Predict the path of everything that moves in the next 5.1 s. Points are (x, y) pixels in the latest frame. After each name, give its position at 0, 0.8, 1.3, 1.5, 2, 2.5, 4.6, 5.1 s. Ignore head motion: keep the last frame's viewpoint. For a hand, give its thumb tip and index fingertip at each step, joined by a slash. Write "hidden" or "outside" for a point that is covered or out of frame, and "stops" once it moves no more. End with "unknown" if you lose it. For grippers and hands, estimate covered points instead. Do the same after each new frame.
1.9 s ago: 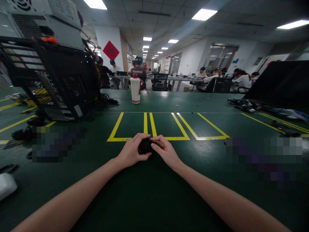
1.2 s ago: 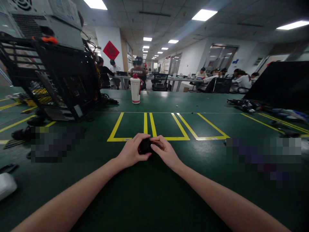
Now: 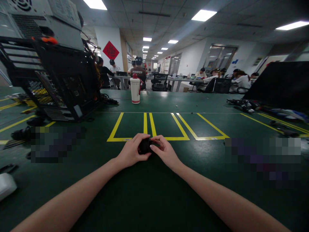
black round lens body: (144, 147) (144, 147) (144, 146) (143, 146) (140, 145) (140, 140) hidden hidden
thin black ring: (150, 143) (151, 143) (151, 142) (150, 143) (151, 143) (159, 139) hidden hidden
left hand: (149, 154)/(152, 137) (149, 153)/(151, 137) (150, 154)/(151, 137) (148, 153)/(149, 137) (146, 152)/(146, 135) (145, 145)/(144, 133) unknown
right hand: (153, 146)/(151, 140) (152, 147)/(150, 140) (152, 145)/(150, 138) (152, 147)/(150, 140) (152, 146)/(151, 146) (159, 141)/(160, 136) unknown

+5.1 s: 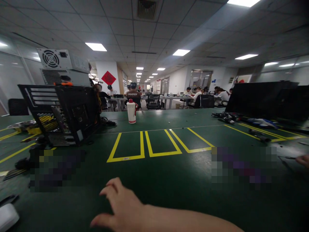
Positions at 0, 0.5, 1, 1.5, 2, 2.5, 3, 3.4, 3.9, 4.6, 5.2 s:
black round lens body: hidden hidden (120, 196) (144, 161) (143, 163) (144, 167) stops
right hand: (103, 210)/(109, 183) (145, 169)/(144, 162) (145, 165)/(144, 163) (147, 158)/(147, 154) (150, 161)/(149, 159) (151, 167)/(151, 163) (151, 170)/(150, 162) (151, 169)/(151, 162) (151, 167)/(150, 162) (150, 168)/(150, 163) (151, 166)/(150, 163)

